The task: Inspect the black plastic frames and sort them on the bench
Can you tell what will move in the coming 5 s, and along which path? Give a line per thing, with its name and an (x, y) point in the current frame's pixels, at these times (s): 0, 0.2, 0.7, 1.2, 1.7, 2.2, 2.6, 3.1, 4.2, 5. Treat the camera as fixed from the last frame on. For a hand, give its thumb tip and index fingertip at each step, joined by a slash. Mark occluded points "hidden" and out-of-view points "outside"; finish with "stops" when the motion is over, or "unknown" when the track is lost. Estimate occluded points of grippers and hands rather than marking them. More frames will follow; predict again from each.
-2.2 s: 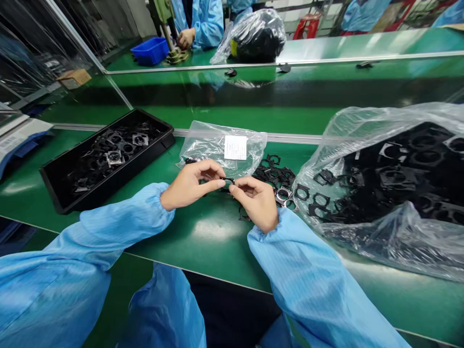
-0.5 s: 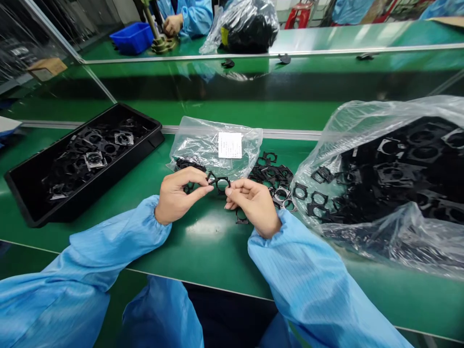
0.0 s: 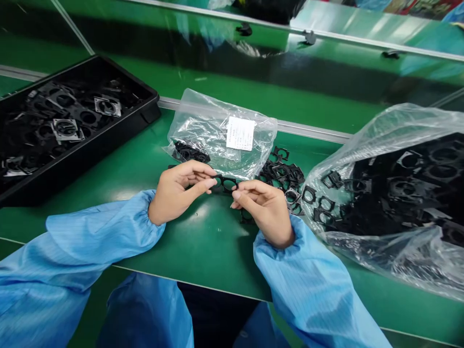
thin black plastic frame piece: (217, 183) (214, 177) (219, 183) (221, 188) stops
left hand: (218, 179)/(214, 176) (213, 176)/(212, 168) (221, 184)/(210, 182) (222, 186)/(220, 186) (221, 188)/(220, 185) stops
right hand: (228, 190)/(236, 190) (229, 188)/(236, 188) (231, 184)/(240, 186) (227, 192)/(233, 188) (230, 186)/(230, 188) (229, 190)/(229, 189) (228, 194)/(229, 192) (225, 196)/(229, 193) (220, 197)/(224, 193) (227, 192)/(223, 192)

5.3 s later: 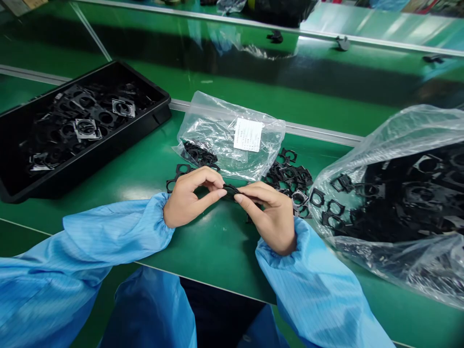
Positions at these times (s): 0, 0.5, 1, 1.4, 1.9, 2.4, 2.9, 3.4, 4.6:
left hand: (226, 190)/(221, 190) (225, 188)/(221, 191) (225, 187)/(224, 188) (227, 190)/(224, 192) (226, 195)/(232, 191) (226, 189)/(228, 188) (225, 191)/(232, 192) (226, 193)/(233, 192) (227, 195)/(228, 194)
right hand: (234, 191)/(230, 192) (234, 192)/(228, 194) (234, 193)/(228, 194) (234, 194)/(232, 196) (238, 191)/(239, 199) (238, 196)/(229, 190) (243, 191)/(232, 186) (242, 190)/(232, 186) (238, 193)/(229, 189)

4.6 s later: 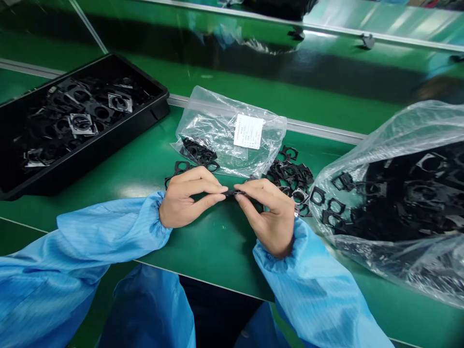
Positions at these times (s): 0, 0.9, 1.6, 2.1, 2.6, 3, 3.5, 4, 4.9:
left hand: (226, 193)/(228, 192) (228, 187)/(224, 191) (231, 188)/(222, 190) (232, 189)/(221, 198) (232, 189)/(222, 199) (232, 192)/(224, 198) (232, 192)/(224, 193) (234, 198)/(225, 195) (228, 196)/(227, 201)
right hand: (238, 191)/(229, 187) (236, 191)/(235, 194) (231, 189)/(233, 192) (229, 191)/(234, 206) (230, 193)/(234, 201) (229, 192)/(234, 205) stops

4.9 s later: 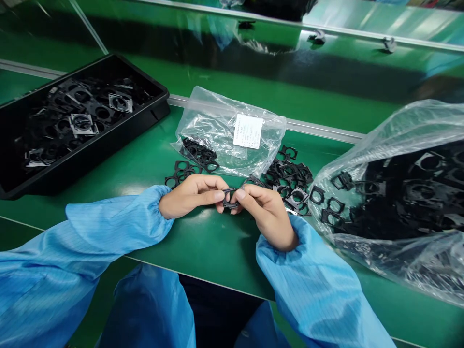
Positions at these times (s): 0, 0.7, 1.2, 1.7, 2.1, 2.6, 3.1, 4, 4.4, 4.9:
left hand: (228, 195)/(227, 200) (231, 185)/(220, 198) (233, 192)/(227, 190) (233, 190)/(228, 187) (230, 192)/(235, 180) (232, 187)/(226, 187) (232, 191)/(228, 189) (234, 192)/(225, 194) stops
right hand: (233, 186)/(233, 206) (232, 184)/(234, 204) (234, 183)/(239, 206) (234, 185)/(239, 209) (221, 195)/(232, 207) (223, 196)/(232, 202) (233, 189)/(230, 195) (232, 190)/(229, 200) stops

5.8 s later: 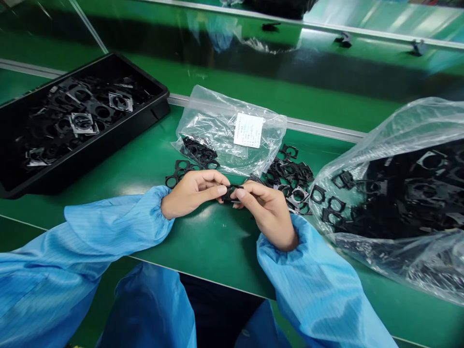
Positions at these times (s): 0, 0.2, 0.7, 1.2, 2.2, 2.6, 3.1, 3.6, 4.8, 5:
right hand: (233, 187)/(231, 203) (233, 187)/(233, 203) (233, 187)/(233, 202) (233, 185)/(231, 197) (232, 186)/(230, 203) (231, 186)/(231, 201) (232, 184)/(233, 197) (234, 186)/(233, 187) stops

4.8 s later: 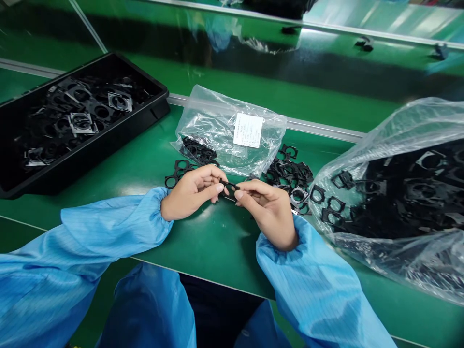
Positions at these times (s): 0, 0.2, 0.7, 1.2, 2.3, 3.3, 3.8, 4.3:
black plastic ring frame: (230, 191) (231, 189) (230, 188) (227, 188) (169, 154) hidden hidden hidden
thin black plastic frame piece: (228, 191) (229, 189) (228, 188) (223, 187) (167, 154) hidden hidden hidden
black plastic ring frame: hidden hidden hidden hidden (258, 185) (241, 187) (241, 184) (242, 182)
left hand: (231, 184)/(225, 183) (230, 185)/(226, 182) (223, 185)/(226, 181) (226, 194)/(229, 178) (180, 156)/(181, 156) (156, 160)/(162, 156) (195, 164)/(194, 168) (232, 180)/(224, 176)
right hand: (230, 189)/(232, 190) (232, 185)/(230, 188) (233, 185)/(236, 183) (231, 189)/(230, 183) (256, 189)/(254, 186) (240, 181)/(245, 191) (241, 179)/(246, 186) (245, 181)/(248, 183)

